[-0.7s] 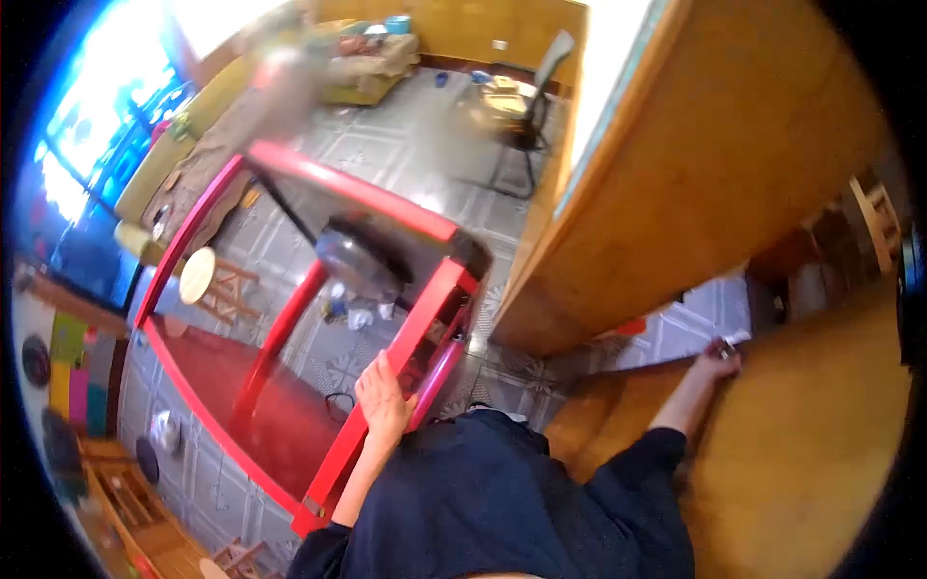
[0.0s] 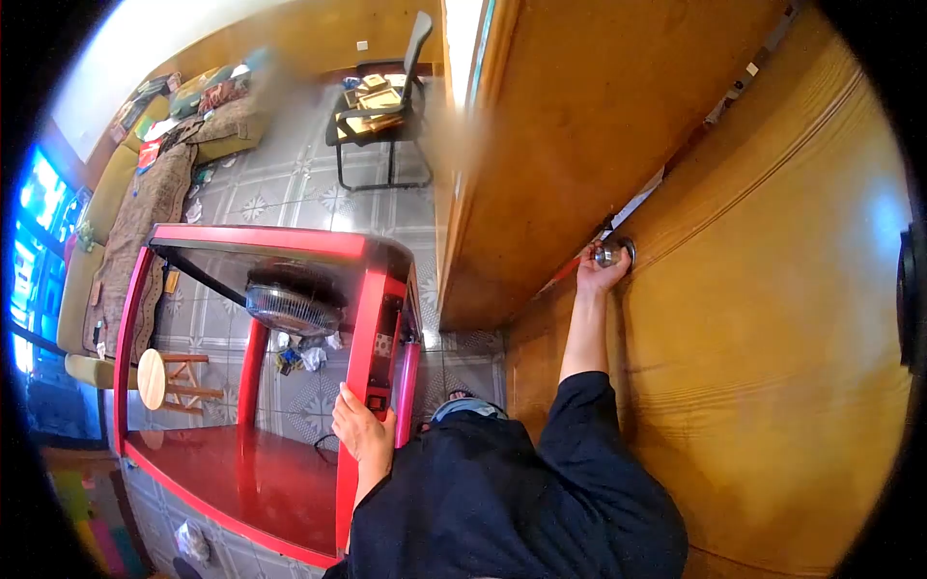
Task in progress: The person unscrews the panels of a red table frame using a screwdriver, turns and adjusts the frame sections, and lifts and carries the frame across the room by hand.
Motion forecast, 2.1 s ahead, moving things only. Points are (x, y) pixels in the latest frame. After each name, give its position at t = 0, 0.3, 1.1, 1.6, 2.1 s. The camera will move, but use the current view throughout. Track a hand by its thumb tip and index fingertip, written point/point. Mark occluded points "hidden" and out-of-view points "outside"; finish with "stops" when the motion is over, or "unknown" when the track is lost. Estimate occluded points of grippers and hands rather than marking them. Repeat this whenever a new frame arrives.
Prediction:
red table frame: (255, 371) (250, 367) (239, 377) (231, 361) (231, 339)
wooden door with metal knob: (746, 362) (747, 352) (735, 331) (738, 300) (738, 300)
left hand: (389, 412)/(341, 385) (388, 412)/(339, 385) (389, 411)/(340, 386) (373, 419)/(337, 412) (370, 419)/(344, 417)
right hand: (627, 249)/(611, 243) (617, 248)/(601, 244) (603, 242)/(586, 246) (421, 307)/(415, 322) (396, 313)/(385, 329)

